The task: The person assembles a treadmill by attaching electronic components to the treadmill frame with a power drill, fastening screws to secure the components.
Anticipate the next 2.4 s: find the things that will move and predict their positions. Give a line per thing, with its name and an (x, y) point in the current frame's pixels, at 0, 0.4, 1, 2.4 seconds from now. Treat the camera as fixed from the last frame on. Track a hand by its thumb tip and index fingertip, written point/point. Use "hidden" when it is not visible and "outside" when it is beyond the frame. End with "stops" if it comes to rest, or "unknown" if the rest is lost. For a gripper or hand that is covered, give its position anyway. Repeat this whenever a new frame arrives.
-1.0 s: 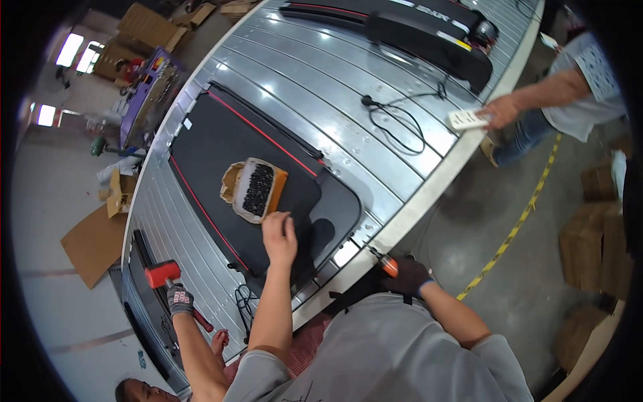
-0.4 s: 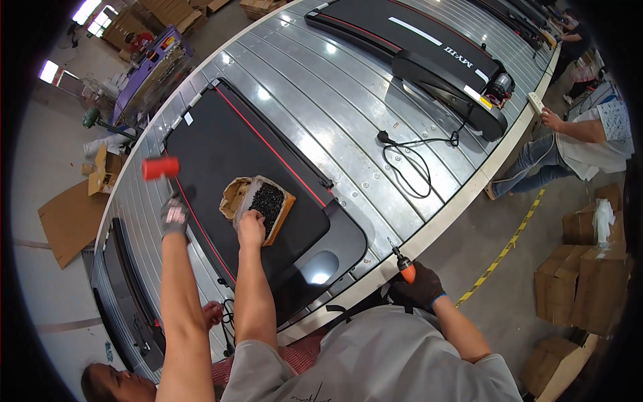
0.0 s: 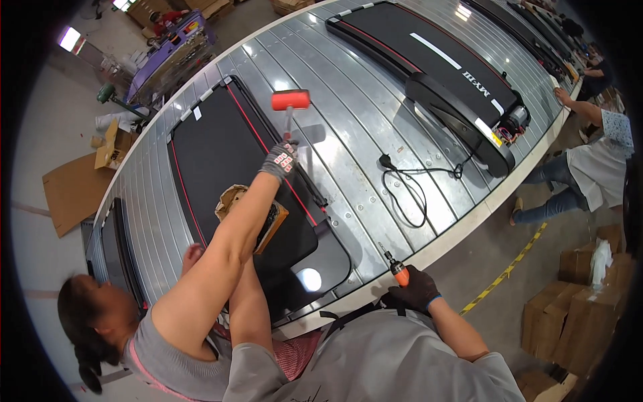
orange and black power drill: (399, 271) (434, 232) (414, 204) (409, 179)
left hand: (285, 184)/(285, 180) (264, 220)/(259, 218) (265, 218)/(259, 221) (359, 190)/(366, 192)
right hand: (392, 290)/(407, 275) (435, 248)/(441, 235) (420, 219)/(420, 206) (424, 185)/(412, 177)

